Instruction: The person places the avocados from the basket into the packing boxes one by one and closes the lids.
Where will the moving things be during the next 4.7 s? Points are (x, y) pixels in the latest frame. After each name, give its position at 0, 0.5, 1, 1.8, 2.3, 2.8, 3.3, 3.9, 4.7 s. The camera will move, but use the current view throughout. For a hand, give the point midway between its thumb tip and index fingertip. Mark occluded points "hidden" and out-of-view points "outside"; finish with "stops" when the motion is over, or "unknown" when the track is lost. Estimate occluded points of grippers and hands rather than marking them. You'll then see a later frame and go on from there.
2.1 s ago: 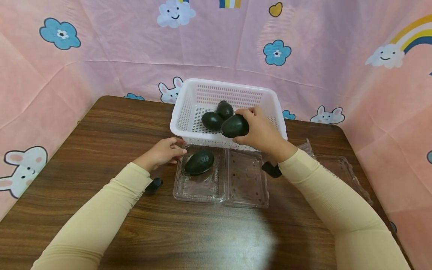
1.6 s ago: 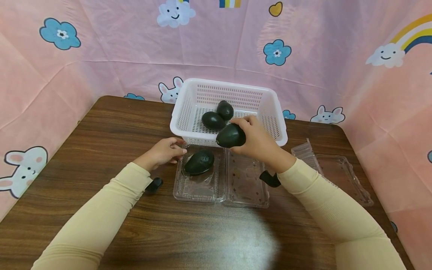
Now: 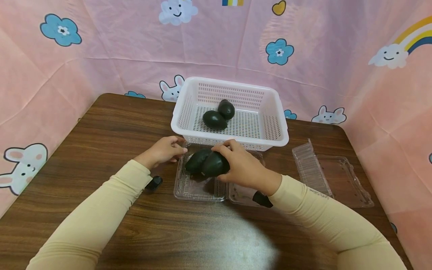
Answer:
dark green avocado: (215, 165) (211, 170) (207, 174) (203, 180) (201, 181) (200, 183) (199, 183) stops
right hand: (208, 164) (203, 168) (200, 173) (196, 178) (195, 179) stops

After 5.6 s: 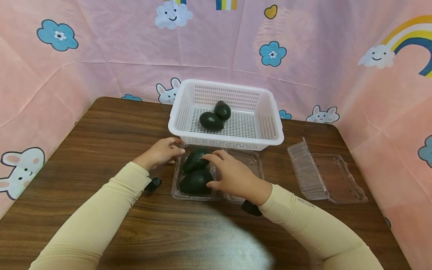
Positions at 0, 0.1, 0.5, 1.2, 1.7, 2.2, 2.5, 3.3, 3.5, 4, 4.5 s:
right hand: (198, 170) (202, 168) (223, 164) (251, 177) (259, 183) (260, 189) (260, 191) (259, 192) (260, 191) (265, 190) (267, 190)

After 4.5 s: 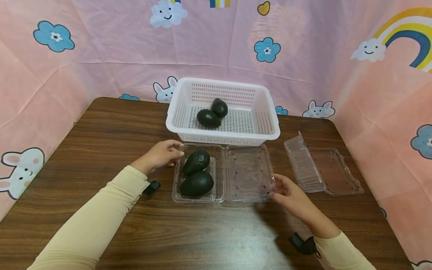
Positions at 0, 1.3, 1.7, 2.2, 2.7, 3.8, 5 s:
dark green avocado: (197, 184) (197, 184) (197, 184) (197, 184) (197, 184) (199, 188) (206, 191)
left hand: (177, 150) (177, 150) (177, 150) (177, 150) (176, 151) (176, 154) (177, 159)
right hand: (264, 184) (264, 185) (264, 183) (260, 181) (258, 179) (253, 175) (246, 172)

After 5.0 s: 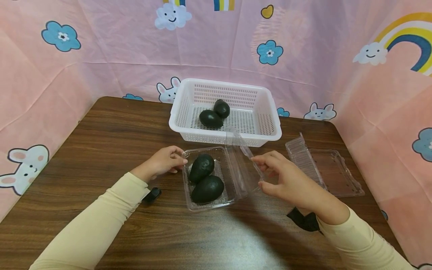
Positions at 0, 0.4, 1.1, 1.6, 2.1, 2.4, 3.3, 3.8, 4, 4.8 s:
dark green avocado: (208, 190) (211, 190) (216, 190) (221, 187) (224, 185) (227, 183) (231, 179) (234, 176) (234, 175) (236, 169)
clear plastic clamshell box: (220, 174) (221, 174) (220, 175) (220, 174) (221, 173) (222, 172) (225, 170) (225, 168) (226, 167) (227, 165)
dark green avocado: (201, 168) (203, 169) (205, 170) (206, 170) (207, 169) (208, 169) (210, 168) (212, 168) stops
left hand: (179, 158) (179, 160) (181, 163) (183, 165) (184, 167) (185, 167) (187, 170) (188, 171) stops
right hand: (247, 172) (246, 171) (240, 171) (237, 170) (238, 171) (239, 170) (244, 171) (244, 173) (243, 174) (243, 178)

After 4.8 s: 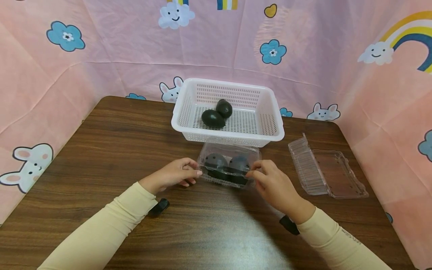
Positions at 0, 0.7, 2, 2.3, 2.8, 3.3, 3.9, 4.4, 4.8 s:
dark green avocado: (238, 170) (238, 168) (238, 168) (238, 168) (238, 168) (238, 167) (235, 165) (233, 165) (231, 164)
clear plastic clamshell box: (229, 165) (229, 166) (229, 166) (229, 166) (229, 166) (228, 165) (225, 164) (223, 164) (220, 164)
right hand: (245, 178) (243, 182) (256, 176) (253, 177) (250, 178) (250, 175) (247, 173) (244, 173) (241, 172)

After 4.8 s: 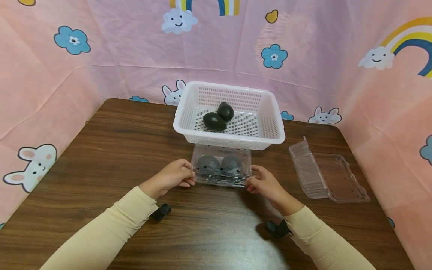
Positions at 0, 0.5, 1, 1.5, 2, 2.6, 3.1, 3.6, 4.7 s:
dark green avocado: (232, 167) (229, 166) (227, 166) (227, 165) (224, 165) (219, 164) (215, 163) (211, 163) (204, 162)
clear plastic clamshell box: (221, 166) (219, 165) (217, 164) (217, 164) (213, 163) (208, 163) (203, 161) (200, 161) (193, 159)
dark green avocado: (208, 167) (206, 166) (204, 165) (204, 165) (201, 165) (195, 164) (191, 164) (187, 163) (180, 162)
left hand: (188, 172) (185, 171) (184, 170) (182, 169) (179, 168) (173, 167) (169, 167) (165, 166) (158, 164)
right hand: (242, 174) (238, 173) (237, 173) (236, 172) (234, 171) (228, 171) (223, 170) (219, 169) (212, 168)

